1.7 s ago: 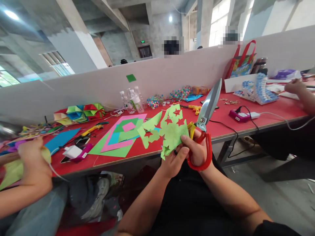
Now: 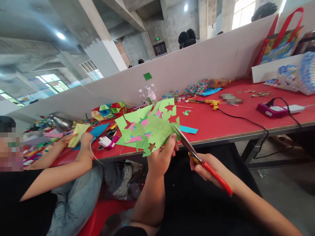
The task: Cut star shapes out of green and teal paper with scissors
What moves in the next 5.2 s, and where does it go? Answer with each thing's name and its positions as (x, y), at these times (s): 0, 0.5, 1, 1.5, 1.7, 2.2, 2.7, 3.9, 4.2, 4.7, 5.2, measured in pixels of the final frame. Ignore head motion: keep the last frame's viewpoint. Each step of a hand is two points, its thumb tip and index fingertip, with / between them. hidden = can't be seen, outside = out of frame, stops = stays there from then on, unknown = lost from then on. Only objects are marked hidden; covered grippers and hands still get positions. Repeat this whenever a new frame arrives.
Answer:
red and yellow handled scissors: (194, 155) (194, 155) (193, 155) (192, 156) (192, 154) (194, 149) (197, 147) (192, 150) (190, 155) stops
light green paper with star cutouts: (150, 127) (148, 125) (148, 126) (148, 126) (148, 127) (150, 125) (150, 125) (151, 131) (150, 135) (153, 140) hidden
left hand: (175, 133)/(176, 150) (173, 132)/(175, 148) (172, 134)/(175, 148) (171, 134)/(174, 150) (171, 134)/(174, 149) (172, 132)/(177, 143) (170, 131)/(175, 141) (169, 133)/(176, 143) (165, 138)/(172, 146) (169, 141)/(173, 148) unknown
right hand: (194, 167)/(195, 172) (193, 166)/(195, 173) (192, 167)/(196, 174) (190, 166)/(196, 173) (189, 166)/(196, 172) (194, 168)/(197, 166) (194, 159)/(200, 159) (192, 162)/(190, 168) (191, 166)/(187, 171) (199, 171)/(191, 173) (189, 165)/(187, 172)

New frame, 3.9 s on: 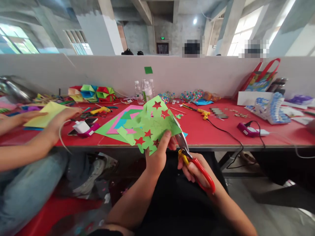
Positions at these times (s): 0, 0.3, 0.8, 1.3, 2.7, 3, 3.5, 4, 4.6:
light green paper with star cutouts: (150, 125) (147, 129) (149, 135) hidden (148, 131) (148, 129) (153, 127) (142, 120) (151, 125)
left hand: (168, 130)/(172, 142) (163, 135)/(168, 144) (166, 139)/(167, 147) unknown
right hand: (185, 163)/(179, 169) (184, 167)/(176, 172) (191, 172)/(180, 174) (181, 165)/(176, 173) (180, 162)/(179, 170) (183, 161)/(183, 170) (177, 160)/(179, 167) (176, 166)/(180, 172) (182, 168)/(177, 172)

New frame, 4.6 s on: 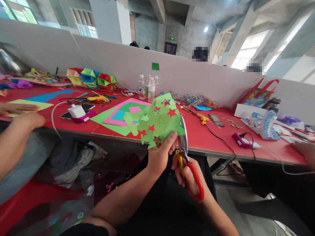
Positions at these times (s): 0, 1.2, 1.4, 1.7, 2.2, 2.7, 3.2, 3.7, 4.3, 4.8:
light green paper with star cutouts: (157, 120) (155, 108) (154, 115) (155, 117) (153, 119) (164, 103) (168, 104) (169, 104) (169, 104) (160, 107)
left hand: (174, 132)/(170, 149) (170, 128)/(171, 136) (173, 130)/(174, 145) (174, 131)/(175, 143) (171, 130)/(170, 144) (166, 127)/(167, 135) (163, 127)/(162, 136) (165, 128)/(164, 136) (166, 128)/(164, 136) (168, 130)/(167, 138)
right hand: (181, 167)/(174, 170) (180, 164)/(178, 172) (181, 167)/(176, 172) (184, 168)/(174, 172) (181, 166)/(174, 173) (183, 169)/(179, 176) (184, 170)/(181, 177) (183, 170)/(179, 177) stops

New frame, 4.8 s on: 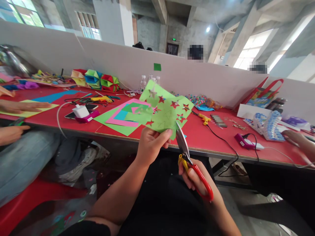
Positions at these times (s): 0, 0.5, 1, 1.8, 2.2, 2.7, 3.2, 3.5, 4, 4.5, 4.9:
light green paper with star cutouts: (163, 107) (156, 112) (158, 111) (177, 105) (180, 111) (183, 114) (184, 117) (183, 116) (181, 112) (177, 107) (179, 108)
left hand: (170, 129)/(169, 138) (171, 129)/(169, 140) (170, 130)/(167, 142) (168, 126)/(169, 132) (164, 124)/(164, 130) (166, 126)/(165, 131) (166, 125)/(165, 131) (166, 125)/(165, 131) (166, 125)/(165, 134) (169, 128)/(171, 135) (169, 129)/(169, 137)
right hand: (188, 170)/(181, 175) (182, 167)/(176, 174) (183, 166)/(180, 175) (180, 164)/(180, 173) (182, 168)/(182, 176) stops

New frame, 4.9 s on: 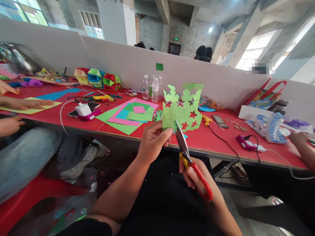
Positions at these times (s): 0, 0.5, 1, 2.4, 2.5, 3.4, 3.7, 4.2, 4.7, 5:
red and yellow handled scissors: (187, 156) (188, 156) (187, 149) (187, 117) (186, 119) (188, 121) stops
light green paper with star cutouts: (182, 108) (187, 112) (190, 111) (184, 101) (184, 104) (182, 112) stops
left hand: (172, 128)/(171, 136) (172, 130)/(168, 138) (170, 121)/(170, 128) (177, 105)/(178, 109) (176, 106)/(177, 109) (175, 111)/(175, 113) stops
right hand: (186, 168)/(182, 174) (187, 167)/(186, 175) (185, 157)/(183, 167) (186, 117)/(187, 126) (186, 118)/(187, 128) (188, 122)/(193, 128) (188, 121)/(194, 128) (188, 121)/(190, 130) stops

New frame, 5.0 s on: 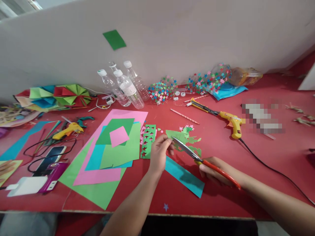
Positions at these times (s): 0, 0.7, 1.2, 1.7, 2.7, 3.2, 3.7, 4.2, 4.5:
light green paper with star cutouts: (183, 139) (183, 140) (184, 140) (184, 140) (187, 133) (188, 137) (171, 137) stops

